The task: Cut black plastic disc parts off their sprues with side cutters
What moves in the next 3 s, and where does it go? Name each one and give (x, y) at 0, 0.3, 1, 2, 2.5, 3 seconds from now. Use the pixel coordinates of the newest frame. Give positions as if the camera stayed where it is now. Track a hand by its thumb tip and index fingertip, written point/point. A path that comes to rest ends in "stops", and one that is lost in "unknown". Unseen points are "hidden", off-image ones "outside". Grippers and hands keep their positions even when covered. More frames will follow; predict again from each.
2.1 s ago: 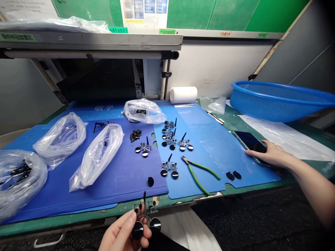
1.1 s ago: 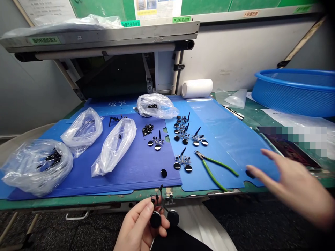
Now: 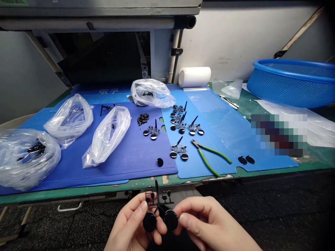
right hand: (176, 216)/(172, 221) (179, 217)/(176, 225) (178, 212)/(176, 219) (179, 211)/(178, 221) (178, 212)/(178, 224) (179, 214)/(180, 224)

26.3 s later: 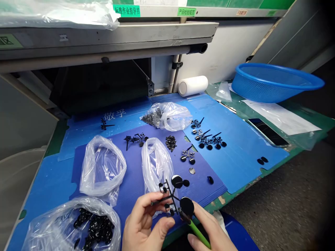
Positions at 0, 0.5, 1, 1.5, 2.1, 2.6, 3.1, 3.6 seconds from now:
black plastic sprue with two discs: (172, 196) (172, 197) (174, 200) (175, 201) (176, 200) (180, 201) (180, 199) (182, 199)
left hand: (173, 213)/(161, 196) (174, 213)/(159, 198) (175, 217)/(161, 200) (176, 218)/(163, 202) (176, 215)/(162, 199) (181, 219)/(167, 200) (181, 215)/(168, 197) (182, 217)/(170, 197)
right hand: (196, 233)/(184, 215) (194, 231)/(184, 217) (196, 235)/(184, 219) (207, 238)/(189, 220) (205, 239)/(189, 224) (200, 235)/(184, 213) (197, 230)/(186, 214) (200, 230)/(186, 212)

